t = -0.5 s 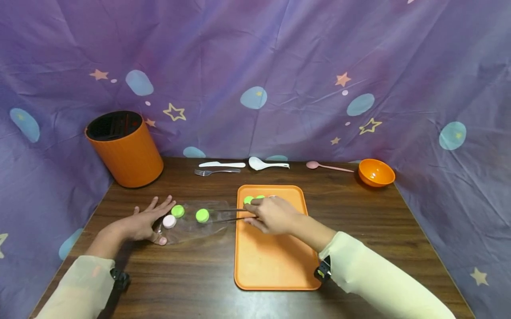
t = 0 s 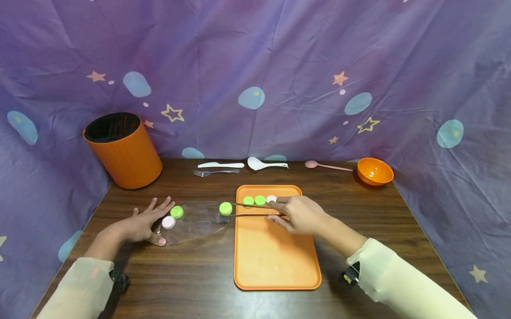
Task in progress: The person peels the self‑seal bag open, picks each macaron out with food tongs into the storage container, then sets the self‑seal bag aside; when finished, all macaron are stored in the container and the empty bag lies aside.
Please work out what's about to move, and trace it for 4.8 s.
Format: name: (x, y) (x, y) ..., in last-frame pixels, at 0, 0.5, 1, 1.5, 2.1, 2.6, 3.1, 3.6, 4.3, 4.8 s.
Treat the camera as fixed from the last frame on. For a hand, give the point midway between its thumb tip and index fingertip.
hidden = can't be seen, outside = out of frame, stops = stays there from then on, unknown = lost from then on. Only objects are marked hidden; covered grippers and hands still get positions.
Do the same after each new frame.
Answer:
metal food tongs: (259, 211) (288, 207) (303, 208) (288, 221) (278, 220) (277, 220) (276, 216) (258, 218) (224, 217) (208, 217)
green macaron: (226, 208) (257, 200) (275, 200) (256, 215) (247, 214) (248, 214) (248, 214) (248, 214) hidden hidden
right hand: (276, 212) (304, 209) (321, 213) (305, 224) (295, 225) (296, 226) (294, 221) (275, 219) (243, 217) (230, 216)

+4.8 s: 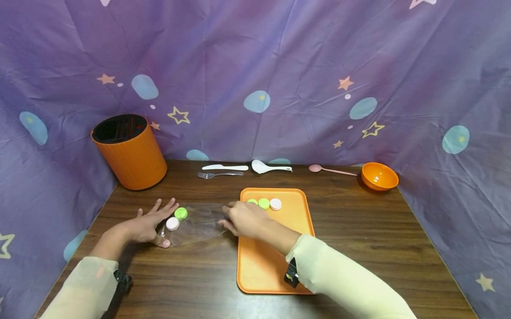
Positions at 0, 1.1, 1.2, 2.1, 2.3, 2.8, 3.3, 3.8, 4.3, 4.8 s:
metal food tongs: (212, 219) (207, 219) (208, 219) (208, 219) (208, 219) (208, 219) (213, 218) (224, 217) (244, 218) (265, 220)
green macaron: (181, 213) (181, 213) (181, 213) (181, 213) (181, 213) (181, 213) (183, 213) (193, 211) (213, 212) (235, 212)
right hand: (233, 218) (230, 220) (230, 221) (230, 222) (230, 223) (229, 221) (233, 221) (245, 220) (264, 221) (284, 223)

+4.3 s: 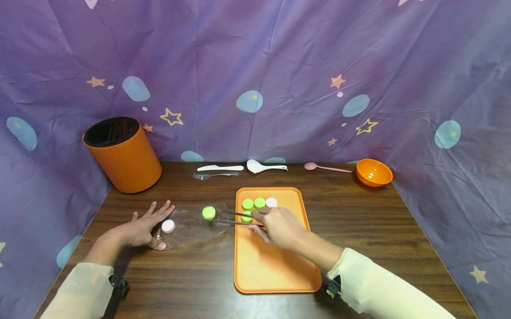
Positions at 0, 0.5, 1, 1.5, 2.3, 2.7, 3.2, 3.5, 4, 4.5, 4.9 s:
metal food tongs: (239, 219) (260, 220) (281, 222) (290, 224) (289, 225) (288, 225) (280, 220) (266, 221) (243, 223) (222, 222) (208, 224)
green macaron: (208, 213) (230, 213) (250, 212) (259, 215) stops
right hand: (259, 221) (279, 222) (298, 224) (306, 227) (306, 231) (307, 229) (299, 223) (286, 224) (264, 225) (245, 224) (229, 224)

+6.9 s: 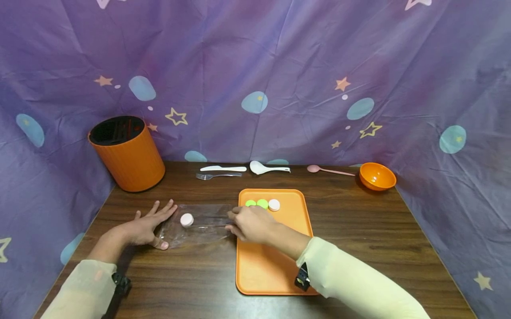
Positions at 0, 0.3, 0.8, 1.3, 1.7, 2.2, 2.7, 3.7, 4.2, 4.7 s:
metal food tongs: (216, 222) (226, 221) (244, 221) (266, 221) (288, 223) (303, 225) (304, 226) (303, 226) (303, 224) (329, 214)
pale pink macaron: (187, 220) (196, 219) (214, 217) (236, 215) (256, 213) (273, 214) stops
right hand: (239, 222) (247, 223) (267, 224) (287, 225) (307, 226) (322, 230) (322, 231) (322, 232) (325, 230) (342, 223)

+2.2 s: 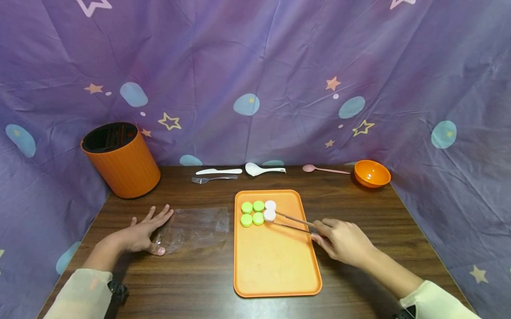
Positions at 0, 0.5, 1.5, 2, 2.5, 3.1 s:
metal food tongs: (299, 225) (300, 226) (299, 226) (299, 224) (325, 213) (348, 212)
right hand: (318, 229) (318, 230) (318, 232) (321, 230) (338, 222) (359, 223)

